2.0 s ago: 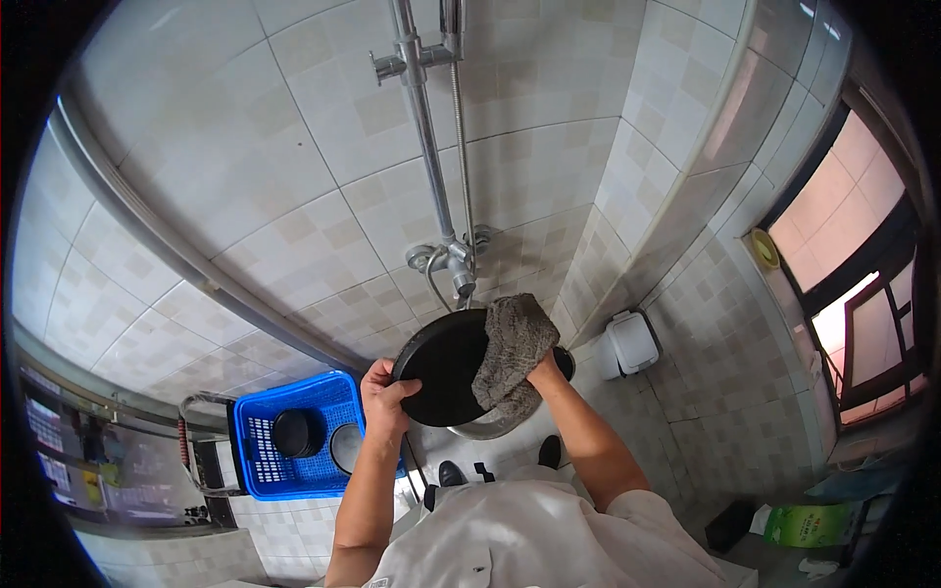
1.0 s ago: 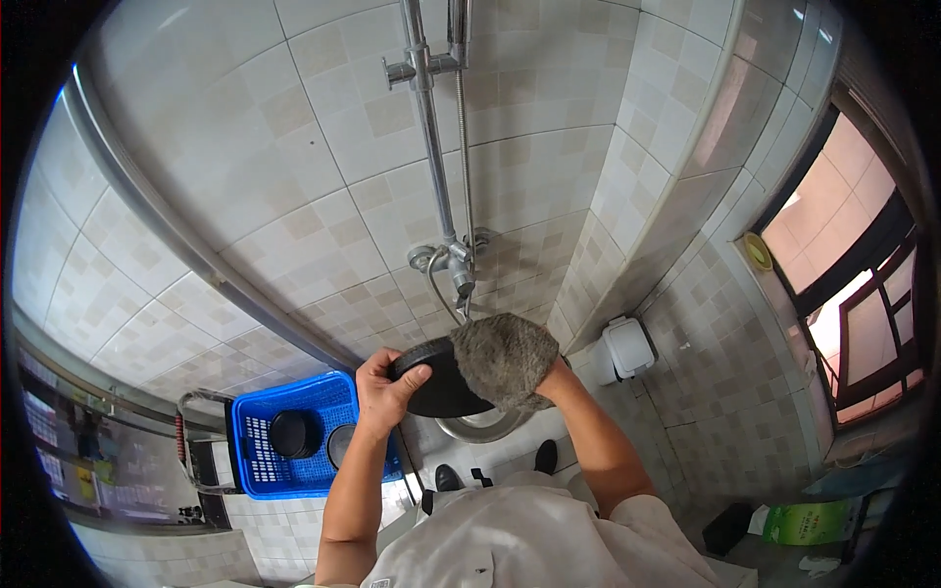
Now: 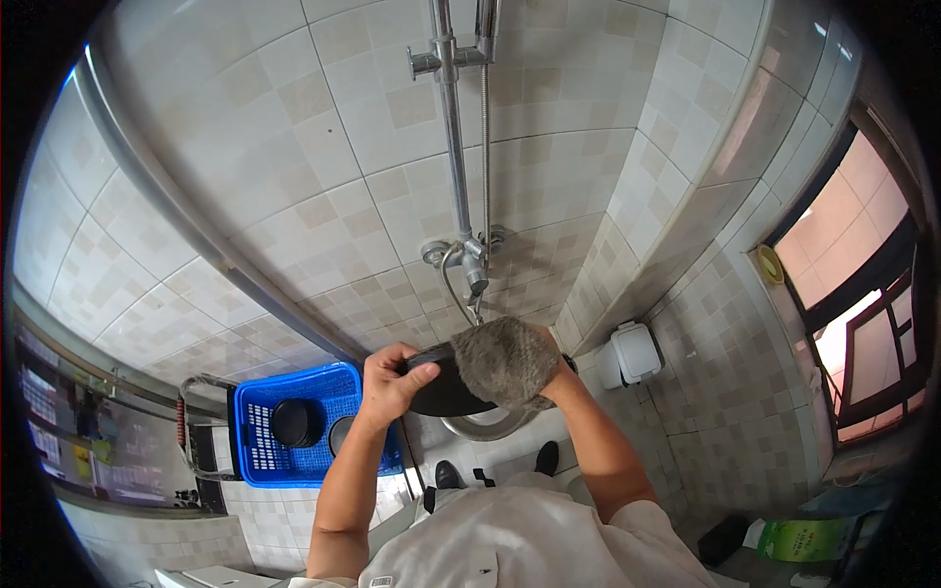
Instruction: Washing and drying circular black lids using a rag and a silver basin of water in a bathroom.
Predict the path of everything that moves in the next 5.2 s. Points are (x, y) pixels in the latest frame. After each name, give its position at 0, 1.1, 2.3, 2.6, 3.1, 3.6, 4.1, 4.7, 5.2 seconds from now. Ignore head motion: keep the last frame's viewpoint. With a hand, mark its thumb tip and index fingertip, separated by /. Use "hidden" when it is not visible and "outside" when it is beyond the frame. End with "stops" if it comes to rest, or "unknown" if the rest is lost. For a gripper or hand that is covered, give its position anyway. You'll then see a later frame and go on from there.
gray rag: (506, 360) (524, 391) (507, 356) (543, 390) (518, 401) (485, 392) (475, 395) (495, 362) (494, 362)
round black lid: (459, 378) (449, 341) (472, 389) (466, 349) (457, 366) (481, 381) (475, 378) (470, 388) (477, 398)
left hand: (436, 369)/(424, 370) (401, 361)/(403, 350) (446, 397)/(443, 382) (422, 375)/(422, 360) (443, 378)/(448, 365) (462, 419)/(466, 380) (442, 419)/(449, 378) (436, 430)/(444, 382) (442, 433)/(453, 387)
right hand: (496, 363)/(496, 340) (530, 365)/(521, 355) (503, 347)/(508, 335) (535, 362)/(520, 353) (501, 406)/(496, 385) (473, 405)/(461, 389) (464, 420)/(459, 396) (504, 374)/(506, 369) (504, 375)/(503, 369)

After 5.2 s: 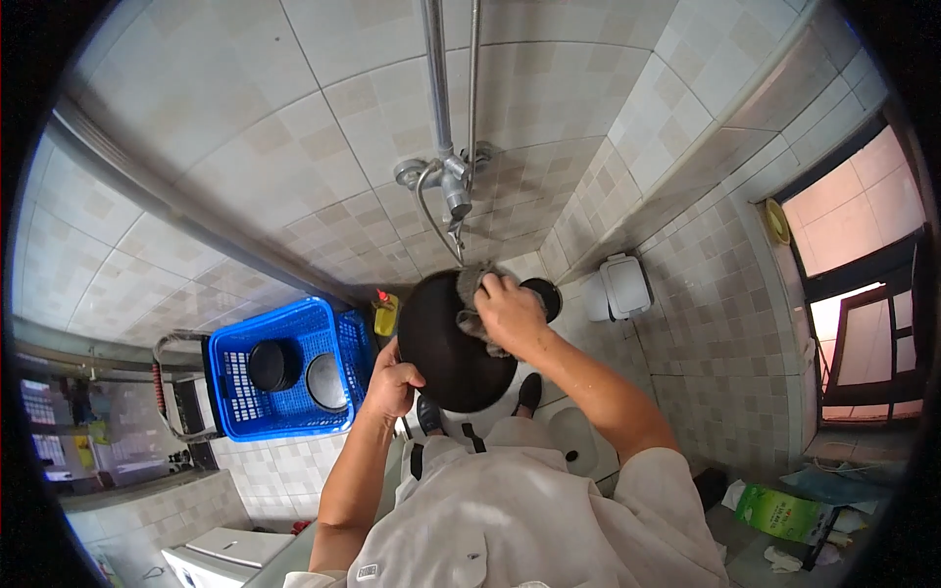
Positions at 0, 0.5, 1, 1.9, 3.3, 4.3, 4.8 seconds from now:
gray rag: (476, 298) (459, 369) (465, 349) (486, 361) (496, 386) (506, 362) (550, 391)
round black lid: (457, 341) (431, 307) (448, 354) (328, 368) (275, 371) (268, 365) (268, 365)
left hand: (419, 383)/(430, 329) (406, 358)/(403, 312) (408, 339)/(425, 332) (328, 393)/(332, 385) (277, 392)/(279, 389) (492, 381)/(490, 363) (543, 346)/(542, 338)
right hand: (487, 313)/(487, 306) (457, 378)/(458, 372) (452, 320)/(449, 309) (494, 358)/(494, 343) (500, 377)/(501, 360) (517, 383)/(520, 374) (555, 398)/(550, 394)

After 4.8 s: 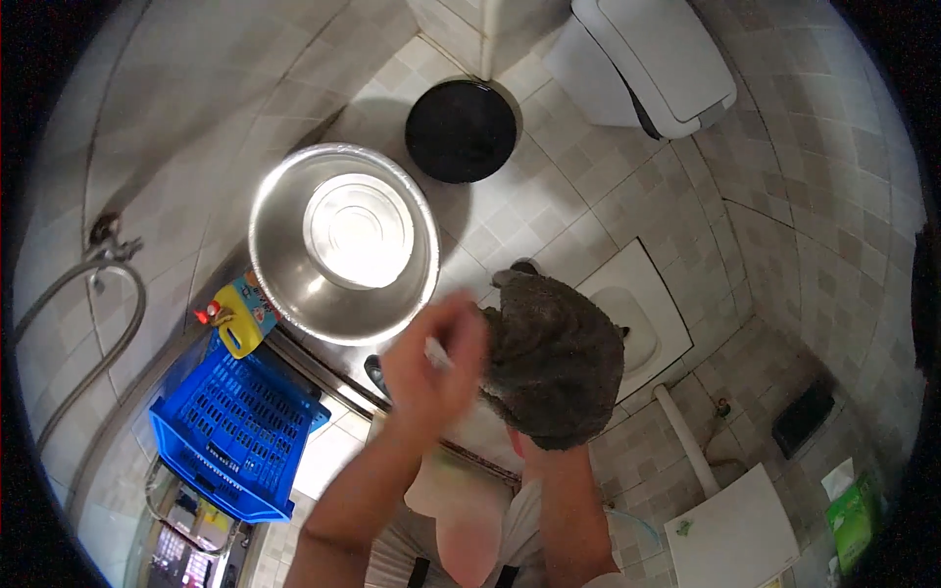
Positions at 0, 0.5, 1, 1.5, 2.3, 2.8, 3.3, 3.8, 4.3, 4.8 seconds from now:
gray rag: (550, 359) (563, 342) (563, 330) (543, 348) hidden hidden hidden hidden hidden hidden
round black lid: (460, 131) (456, 133) (460, 135) (424, 193) (197, 572) outside outside hidden hidden hidden
left hand: (482, 327)/(470, 298) (467, 188)/(465, 179) (479, 184)/(476, 180) (401, 254)/(392, 239) outside unknown
right hand: (562, 382)/(552, 361) (582, 366)/(572, 349) (574, 336)/(565, 318) (601, 322)/(568, 298) unknown

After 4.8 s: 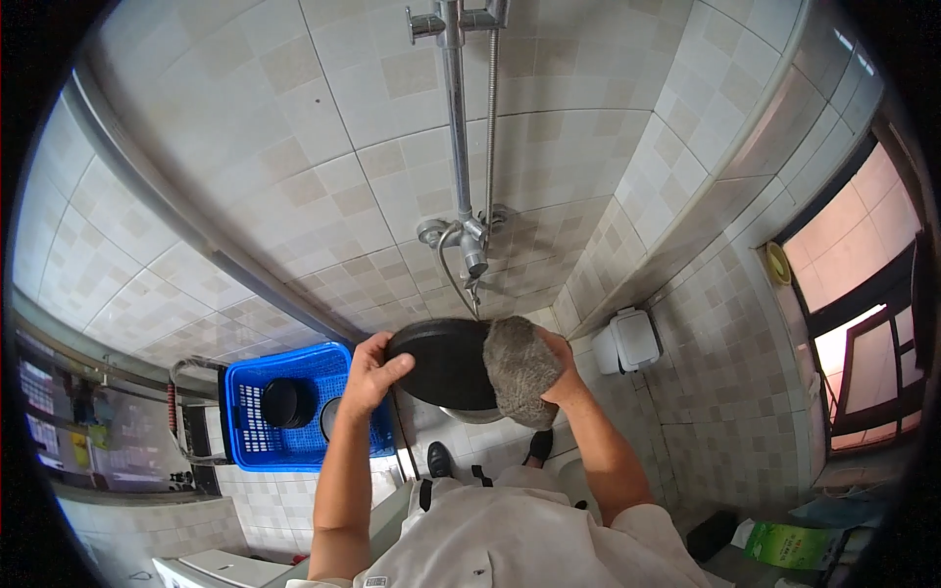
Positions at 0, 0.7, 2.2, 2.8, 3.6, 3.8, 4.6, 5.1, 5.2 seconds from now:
gray rag: (520, 369) (521, 370) (438, 344) (520, 348) (553, 375) (525, 382) (494, 339) (478, 395) (479, 396)
round black lid: (451, 363) (452, 350) (469, 385) (460, 360) (482, 361) (471, 349) (491, 389) (469, 360) (465, 357)
left hand: (404, 354)/(407, 343) (405, 357)/(409, 345) (456, 388)/(456, 372) (430, 382)/(429, 366) (433, 364)/(421, 344) (450, 370)/(452, 357) (474, 422)/(478, 386) (441, 414)/(448, 372) (437, 412)/(443, 369)
right hand: (511, 365)/(509, 338) (518, 357)/(517, 339) (454, 357)/(456, 328) (512, 352)/(522, 349) (532, 391)/(532, 370) (512, 409)/(515, 397) (490, 369)/(493, 342) (476, 429)/(471, 413) (480, 432)/(488, 416)

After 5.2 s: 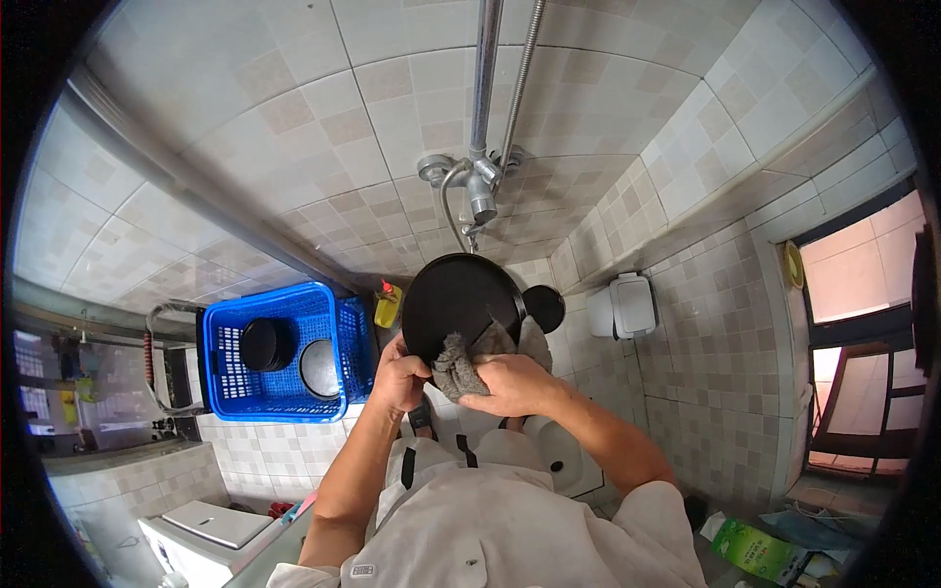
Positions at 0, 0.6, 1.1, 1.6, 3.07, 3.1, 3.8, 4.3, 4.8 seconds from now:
gray rag: (473, 359) (506, 297) (513, 322) (496, 323) (455, 379) (457, 378) (473, 397) (465, 406) (452, 397)
round black lid: (463, 315) (490, 370) (466, 344) (472, 347) (354, 344) (344, 346) (325, 380) (336, 381) (318, 376)
left hand: (427, 375)/(437, 326) (444, 400)/(465, 353) (428, 394)/(438, 343) (435, 391)/(445, 345) (342, 386)/(343, 367) (338, 387)/(337, 370) (320, 401)/(315, 394) (323, 394)/(321, 399) (305, 385)/(300, 382)
right hand: (472, 399)/(481, 381) (496, 310)/(501, 293) (527, 338)/(533, 323) (460, 350)/(459, 320) (471, 379)/(459, 364) (474, 378)/(463, 363) (485, 392)/(481, 382) (477, 403)/(477, 392) (470, 394)/(475, 383)

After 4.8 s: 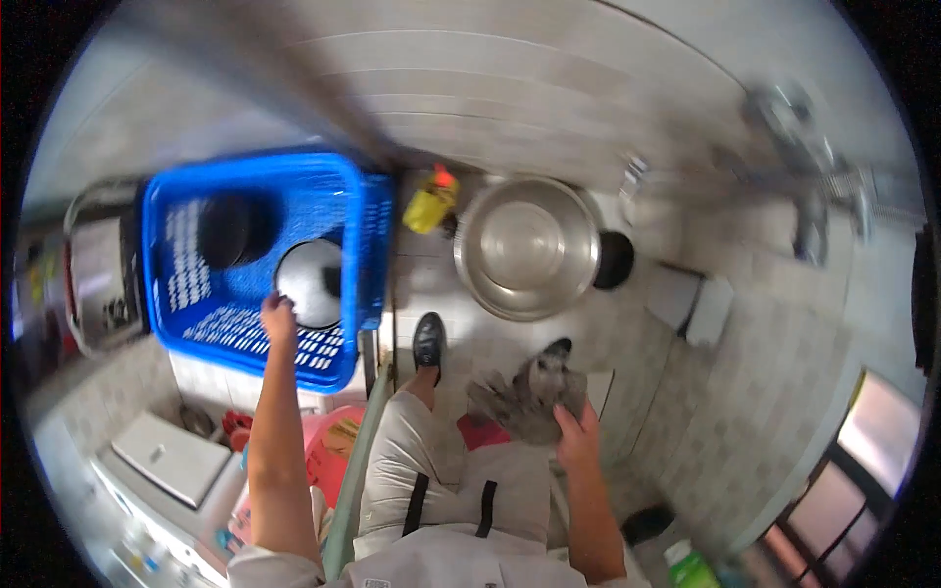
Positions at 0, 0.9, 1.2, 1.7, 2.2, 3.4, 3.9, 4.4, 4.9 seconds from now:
gray rag: (529, 398) (621, 375) (615, 380) (606, 389) (598, 395) (628, 378) (640, 409) (715, 454) (699, 419)
round black lid: (612, 260) (612, 260) (612, 260) (599, 252) (595, 253) (642, 293) (585, 311) (600, 352) (686, 402)
left hand: (292, 298)/(286, 289) (623, 424)/(627, 410) (628, 324)/(628, 315) (580, 280)/(579, 277) (577, 282)/(576, 278) (625, 302)/(630, 295) (555, 329)/(561, 300) (552, 412)/(561, 353) (655, 476)/(686, 435)

